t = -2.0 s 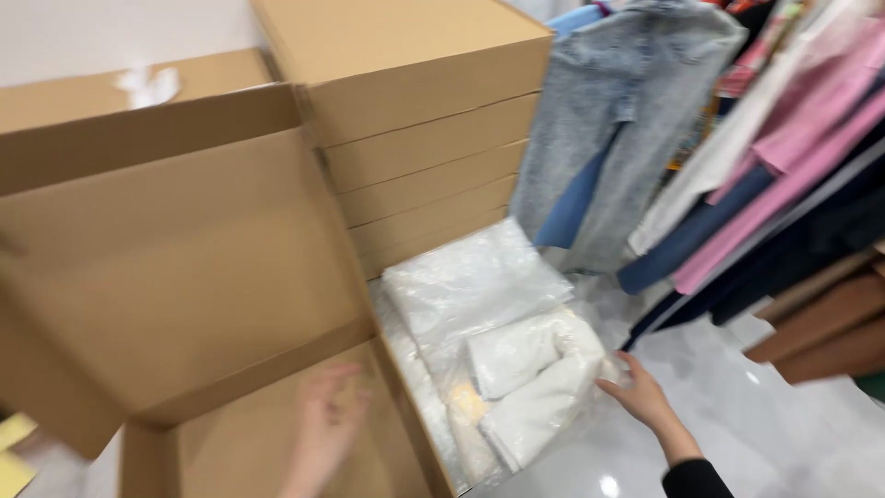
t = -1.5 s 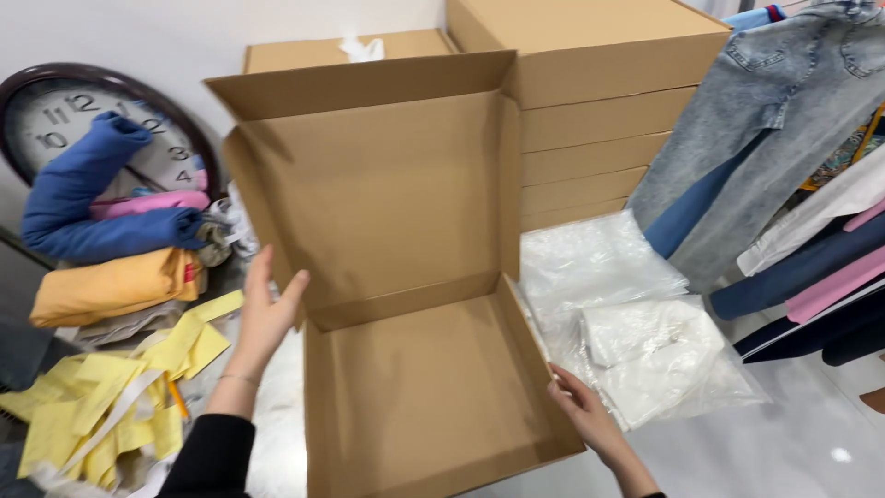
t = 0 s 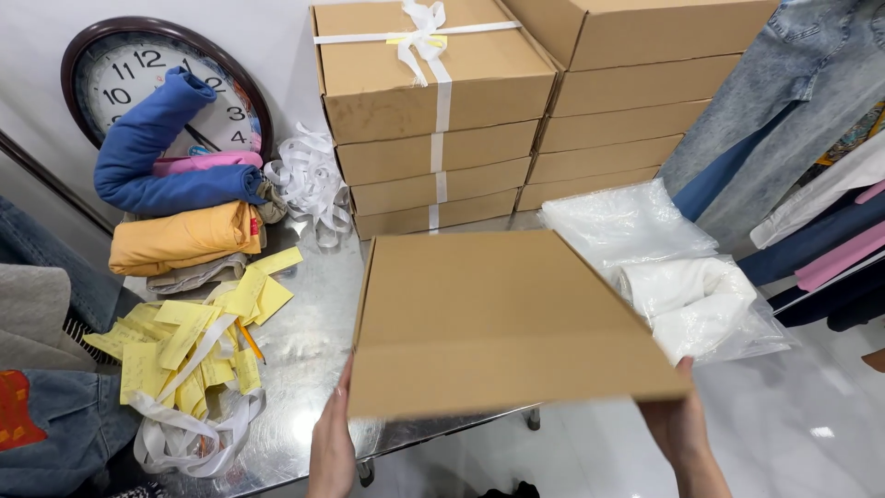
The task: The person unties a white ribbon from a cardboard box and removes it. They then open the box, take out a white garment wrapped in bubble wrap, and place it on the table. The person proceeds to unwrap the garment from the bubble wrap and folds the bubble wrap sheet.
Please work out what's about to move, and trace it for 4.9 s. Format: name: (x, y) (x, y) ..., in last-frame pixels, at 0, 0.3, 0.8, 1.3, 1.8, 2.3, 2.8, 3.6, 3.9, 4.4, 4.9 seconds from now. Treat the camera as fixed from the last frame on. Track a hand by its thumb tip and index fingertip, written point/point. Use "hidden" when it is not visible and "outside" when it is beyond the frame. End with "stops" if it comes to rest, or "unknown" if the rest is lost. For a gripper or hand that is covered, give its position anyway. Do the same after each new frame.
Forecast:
plain brown cardboard box: (498, 325) (521, 292) (510, 300) (508, 295) (503, 299) (501, 294) (502, 310) (481, 296) (490, 306) (701, 98) outside
left hand: (338, 387)/(353, 359) (345, 317)/(338, 286) (341, 275)/(333, 237) (368, 250)/(332, 209) (324, 251)/(323, 217) (323, 229)/(326, 201) (356, 296)/(338, 252) (353, 334)/(368, 321) (397, 371)/(378, 346) (541, 210)/(504, 159) outside
right hand: (689, 357)/(644, 342) (699, 281)/(686, 261) (719, 242)/(688, 215) (733, 242)/(681, 206) (723, 237)/(670, 210) (707, 221)/(663, 205) (672, 269)/(663, 237) (613, 311)/(599, 310) (609, 339)/(601, 334) (878, 203)/(855, 183) outside

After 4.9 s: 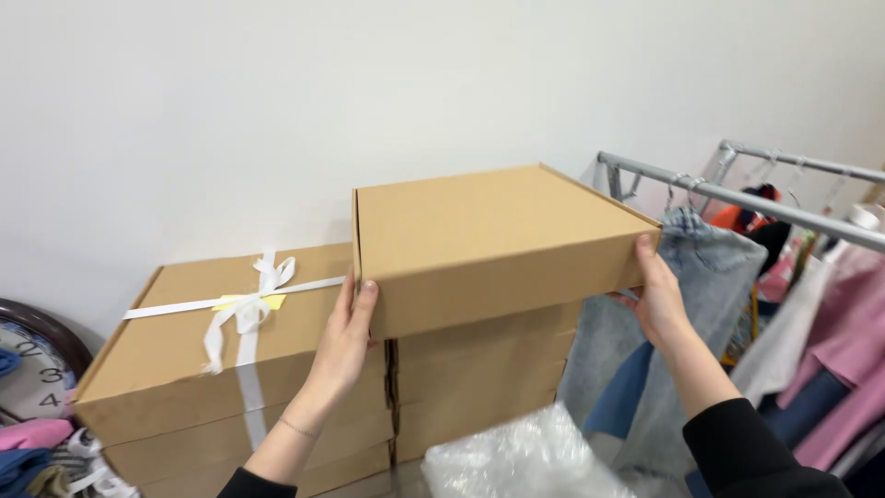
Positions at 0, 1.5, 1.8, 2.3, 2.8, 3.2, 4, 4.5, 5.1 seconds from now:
plain brown cardboard box: (498, 246) (463, 243) stops
right hand: (644, 231)/(634, 239) outside outside outside outside outside outside outside outside

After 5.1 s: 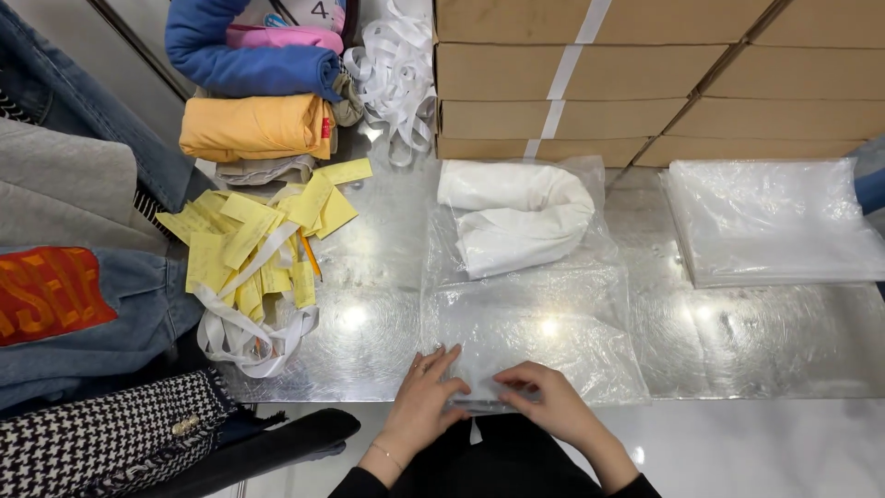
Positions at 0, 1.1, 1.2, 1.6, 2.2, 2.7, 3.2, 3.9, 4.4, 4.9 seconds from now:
clear plastic wrapping bag: (528, 290) (570, 300) (575, 298) (558, 287) (574, 279) (543, 288) (485, 281) (465, 268) (471, 246) (481, 272)
rolled white garment: (516, 214) (516, 214) (516, 214) (524, 232) (524, 247) (503, 262) (619, 342) (844, 360) (813, 335) (813, 335)
left hand: (467, 417)/(466, 398) (565, 416)/(564, 420) (564, 401)/(563, 394) (458, 203)/(450, 194) (479, 248)/(486, 261) (461, 270)/(465, 285) (382, 227)/(375, 246) (532, 314)/(535, 264) (525, 333)/(535, 286) (577, 305)/(574, 270)
right hand: (500, 398)/(494, 384) (552, 288)/(558, 280) (559, 262)/(566, 272) (577, 238)/(550, 251) (571, 214)/(533, 229) (509, 264)/(490, 279) (640, 358)/(624, 341) (851, 377)/(837, 357) (807, 360)/(749, 371) (594, 334)/(597, 304)

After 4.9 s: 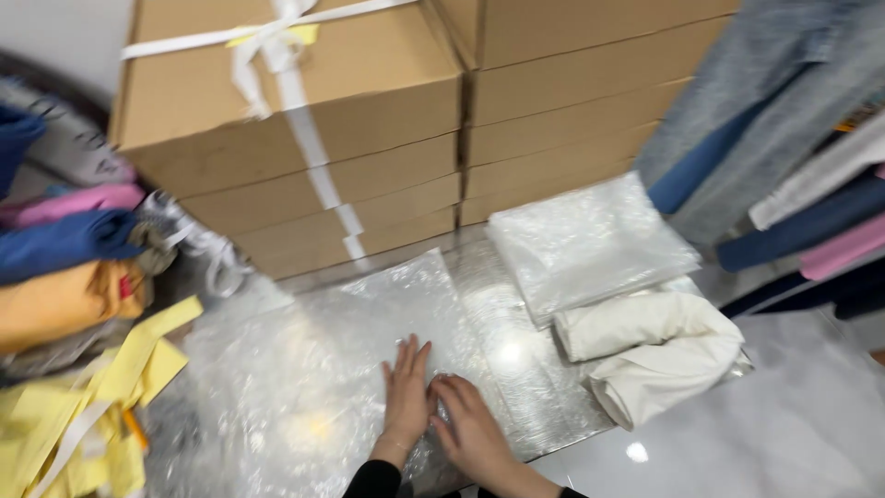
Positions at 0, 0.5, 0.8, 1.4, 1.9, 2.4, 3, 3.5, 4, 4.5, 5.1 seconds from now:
clear plastic wrapping bag: (339, 373) (360, 396) (360, 396) (361, 371) (354, 365) (363, 390) (357, 406) (369, 404) (424, 366) (432, 375) (451, 381)
left hand: (434, 381)/(424, 345) outside/(257, 463) (238, 491)/(208, 464) (384, 338)/(382, 306) (251, 353)/(230, 328) (369, 419)/(341, 381) outside/(217, 483) (264, 464)/(243, 410) (497, 403)/(465, 351) (403, 370)/(379, 346) (397, 348)/(384, 325)
right hand: (439, 416)/(439, 381) (451, 420)/(461, 378) (472, 421)/(482, 380) (387, 315)/(377, 291) (419, 298)/(422, 267) (364, 383)/(355, 354) (485, 417)/(487, 381) (483, 417)/(486, 381) (504, 391)/(492, 386) (494, 405)/(497, 387) (537, 416)/(558, 401)

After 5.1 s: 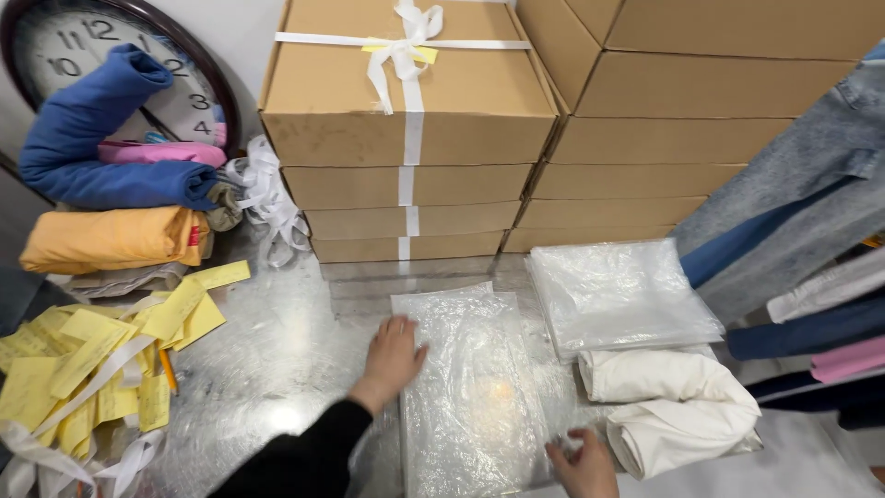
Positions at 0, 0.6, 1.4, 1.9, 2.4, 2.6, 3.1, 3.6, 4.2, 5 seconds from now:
clear plastic wrapping bag: (470, 391) (473, 397) (442, 423) (443, 426) (442, 432) (444, 432) (431, 427) (441, 425) (445, 432) (498, 357)
left hand: (426, 347)/(418, 323) (420, 326)/(409, 316) (344, 411)/(331, 411) (332, 433)/(326, 427) (418, 427)/(420, 384) (433, 390)/(442, 355) (393, 367)/(385, 329) (422, 454)/(424, 406) (351, 422)/(349, 391) (396, 337)/(387, 337)
right hand: (546, 444)/(567, 435) (579, 446)/(581, 455) (539, 419)/(539, 440) (537, 428)/(544, 433) (490, 412)/(517, 390) (441, 383)/(452, 347) (522, 394)/(553, 375) (421, 448)/(434, 411) (534, 482)/(553, 485) (612, 386)/(622, 372)

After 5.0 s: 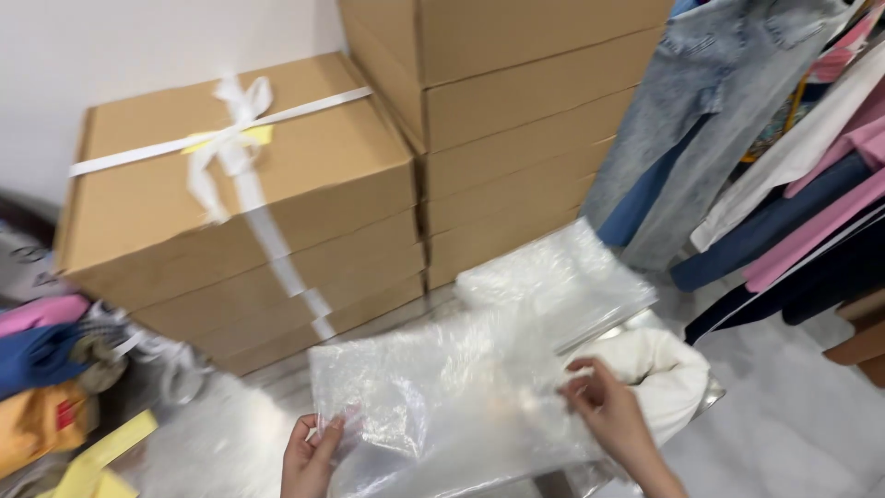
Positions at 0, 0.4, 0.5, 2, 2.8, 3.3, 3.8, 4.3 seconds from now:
clear plastic wrapping bag: (449, 408) (550, 297) (551, 298) (544, 292) stops
rolled white garment: (657, 376) (657, 376) (657, 376) (640, 379) (216, 497) outside outside outside
left hand: (341, 426)/(330, 431) (483, 330)/(478, 331) (489, 320)/(485, 321) (657, 447)/(621, 359) outside/(239, 469) outside outside outside
right hand: (566, 394)/(570, 377) (647, 253)/(664, 249) (635, 262)/(649, 256) (666, 364)/(674, 370) outside/(244, 442) (30, 424)/outside (45, 326)/outside (34, 416)/outside

